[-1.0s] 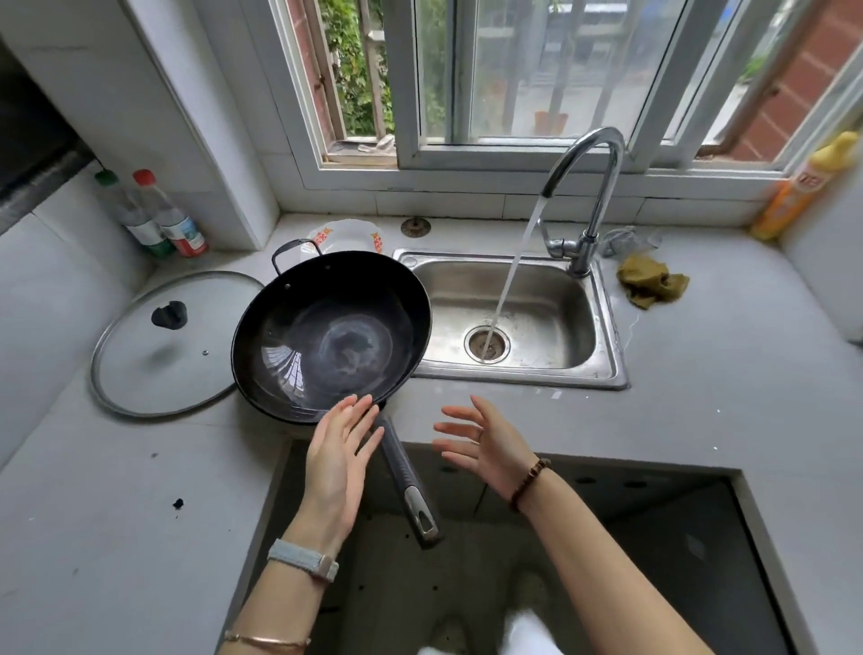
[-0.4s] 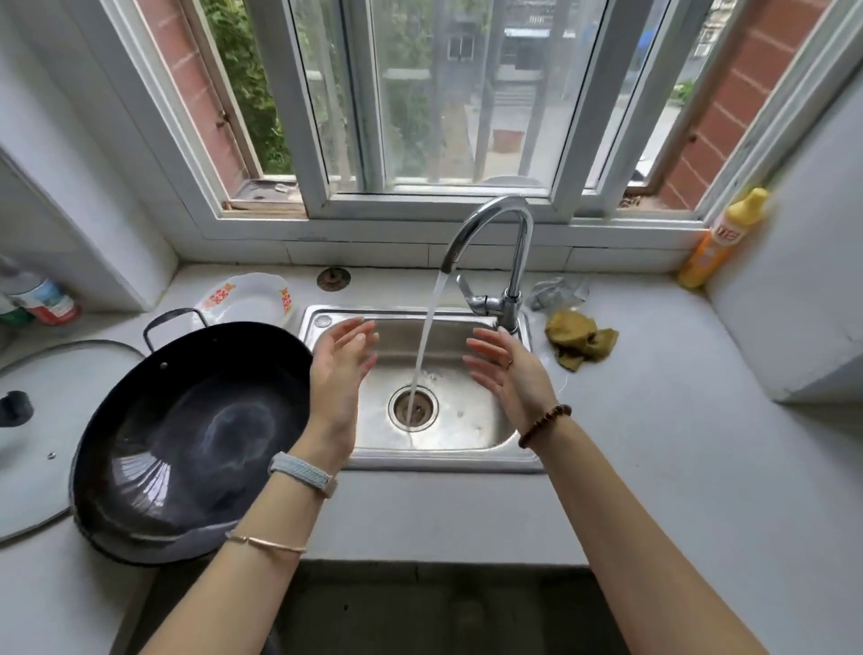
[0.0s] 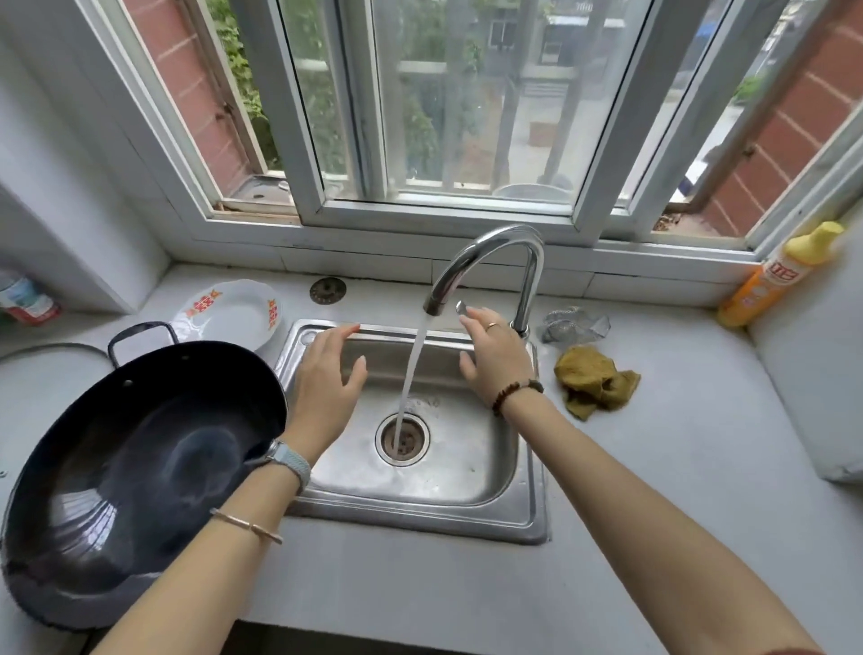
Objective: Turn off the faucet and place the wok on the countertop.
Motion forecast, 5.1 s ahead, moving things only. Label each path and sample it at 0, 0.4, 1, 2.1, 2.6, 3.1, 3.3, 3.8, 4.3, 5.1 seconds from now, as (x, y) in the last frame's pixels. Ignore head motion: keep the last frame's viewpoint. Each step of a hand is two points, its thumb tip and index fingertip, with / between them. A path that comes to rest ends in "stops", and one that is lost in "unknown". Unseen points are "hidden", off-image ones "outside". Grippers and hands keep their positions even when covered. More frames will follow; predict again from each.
black wok with long handle: (142, 479) (142, 479) (142, 479) (142, 479) (155, 468) (155, 470) (153, 469) (131, 473) (140, 526) outside
chrome faucet lever: (464, 312) (471, 315) hidden (481, 321) stops
left hand: (361, 358)/(358, 326) (350, 350)/(351, 319) (353, 359)/(353, 327) (158, 612)/(168, 568) outside (206, 643)/outside (203, 632)/outside outside outside outside
right hand: (467, 358)/(467, 323) (460, 334)/(451, 304) (474, 330)/(471, 307) (255, 594)/(289, 545) outside outside outside outside outside outside

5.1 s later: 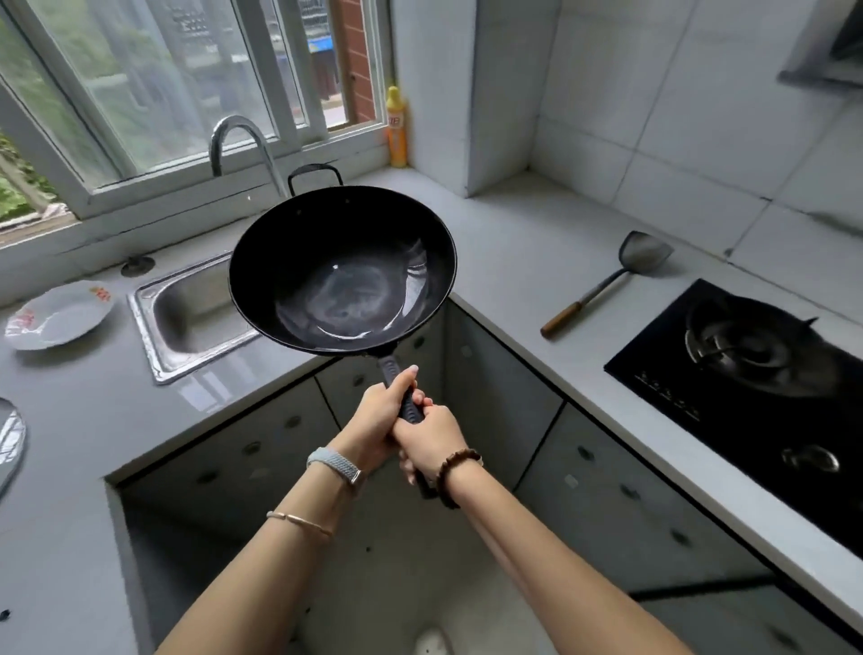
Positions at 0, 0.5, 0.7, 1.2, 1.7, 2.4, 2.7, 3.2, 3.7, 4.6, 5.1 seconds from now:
black wok with long handle: (343, 270) (601, 281) (742, 319) outside outside hidden hidden hidden hidden hidden hidden
left hand: (419, 369)/(414, 390) (619, 405)/(611, 427) (730, 453)/(719, 479) outside outside unknown
right hand: (388, 419)/(399, 426) (583, 451)/(596, 463) (676, 497)/(688, 506) outside outside outside unknown

